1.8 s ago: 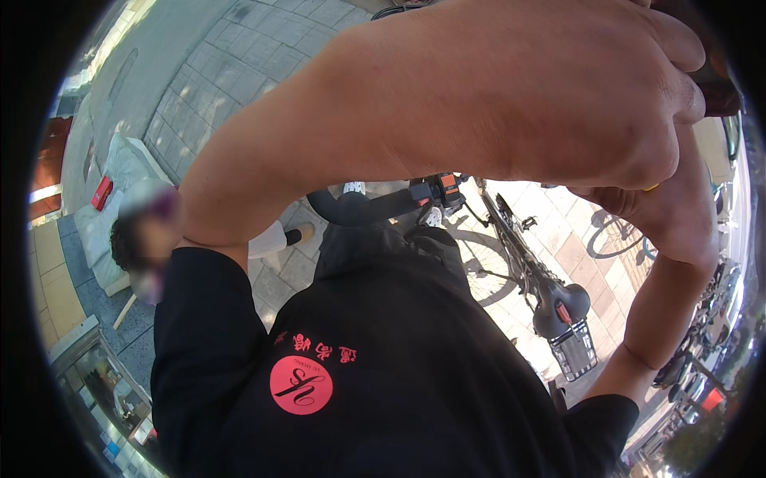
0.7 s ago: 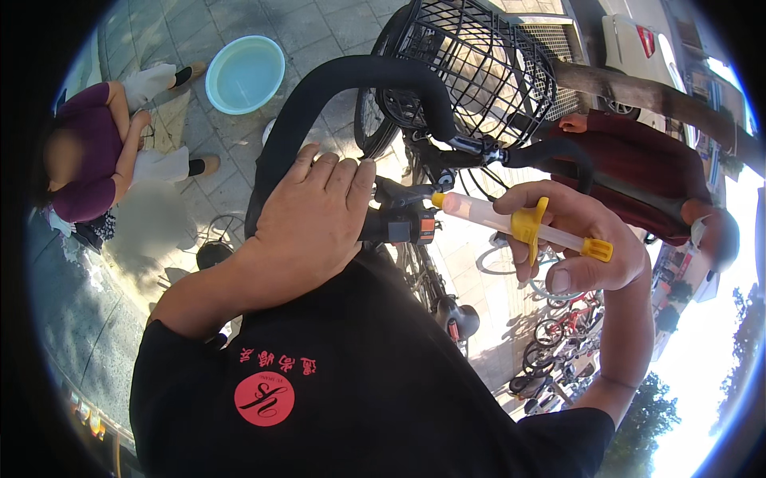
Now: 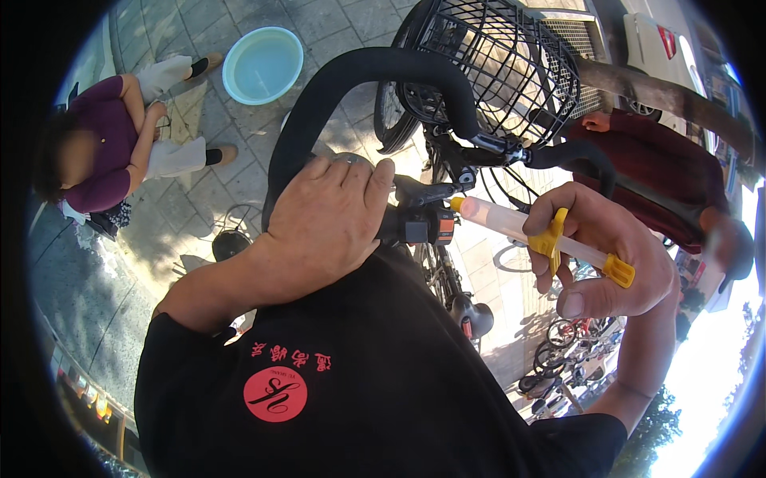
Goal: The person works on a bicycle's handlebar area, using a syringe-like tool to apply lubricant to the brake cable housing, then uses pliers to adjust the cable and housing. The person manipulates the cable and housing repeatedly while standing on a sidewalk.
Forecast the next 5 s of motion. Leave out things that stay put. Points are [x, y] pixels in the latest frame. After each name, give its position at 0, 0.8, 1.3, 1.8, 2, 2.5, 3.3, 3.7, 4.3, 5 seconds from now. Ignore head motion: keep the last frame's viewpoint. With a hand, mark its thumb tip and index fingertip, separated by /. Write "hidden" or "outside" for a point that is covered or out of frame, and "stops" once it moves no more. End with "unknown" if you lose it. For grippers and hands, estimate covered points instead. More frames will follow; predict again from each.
clear syringe with yellow fittings: [541, 238] [530, 242] [518, 235] [515, 235] [515, 235] [516, 238] [518, 240] [525, 245] [521, 245] [522, 235]
right hand: [560, 315]/[530, 223] [540, 325]/[520, 234] [513, 301]/[510, 229] [503, 290]/[506, 232] [502, 289]/[507, 233] [503, 290]/[508, 234] [510, 297]/[510, 235] [520, 298]/[519, 240] [517, 291]/[511, 240] [533, 258]/[515, 221]

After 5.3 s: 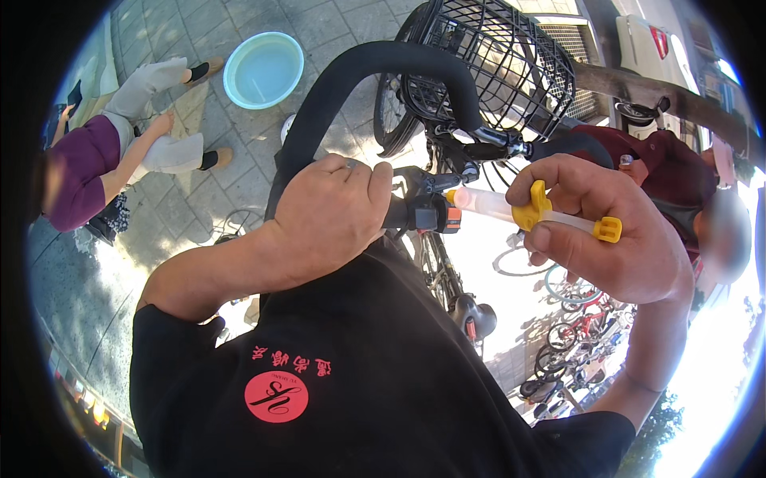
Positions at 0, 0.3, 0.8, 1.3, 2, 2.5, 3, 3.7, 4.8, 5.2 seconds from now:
clear syringe with yellow fittings: [531, 212] [531, 205] [533, 202] [536, 206] [544, 206] [542, 207] [542, 205] [579, 230] [603, 236] [596, 250]
black bicycle with wire basket: [450, 174] [449, 172] [450, 172] [450, 173] [450, 172] [450, 173] [452, 173] [458, 178] [498, 176] [500, 175]
left hand: [368, 224]/[380, 171] [381, 210]/[390, 152] [364, 217]/[367, 170] [364, 217]/[367, 170] [382, 209]/[381, 159] [367, 208]/[369, 169] [362, 219]/[366, 175] [370, 219]/[378, 164] [391, 156]/[425, 101] [401, 146]/[443, 92]
right hand: [534, 237]/[522, 199] [534, 233]/[524, 198] [534, 229]/[523, 193] [542, 232]/[529, 194] [545, 228]/[533, 194] [551, 232]/[533, 195] [551, 226]/[534, 191] [602, 264]/[599, 225] [605, 256]/[607, 240] [596, 269]/[600, 252]

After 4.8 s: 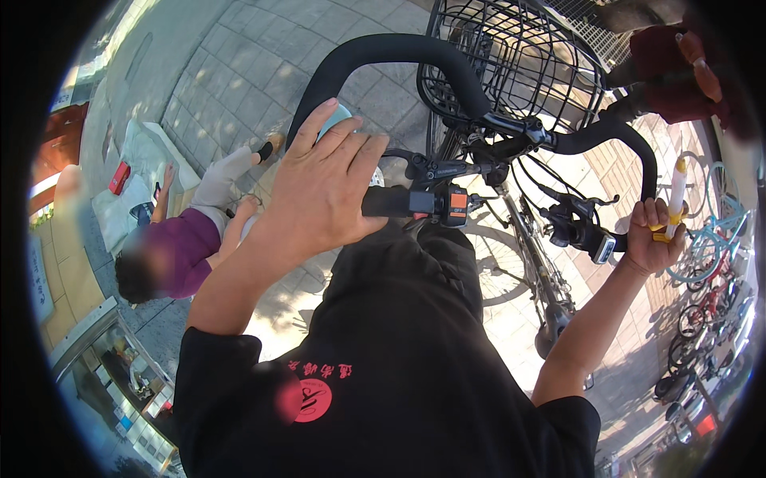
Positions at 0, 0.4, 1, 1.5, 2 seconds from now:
clear syringe with yellow fittings: [676, 203] [673, 224] [670, 227] [656, 244] [648, 258]
black bicycle with wire basket: [503, 182] [506, 179] [510, 175] [521, 168] [530, 163]
left hand: [382, 203]/[379, 148] [383, 194]/[386, 134] [385, 191]/[392, 123] [366, 156]/[391, 105] [398, 128]/[413, 87]
right hand: [685, 229]/[682, 207] [679, 248]/[679, 225] [676, 254]/[670, 231] [662, 268]/[663, 246] [652, 280]/[654, 258]

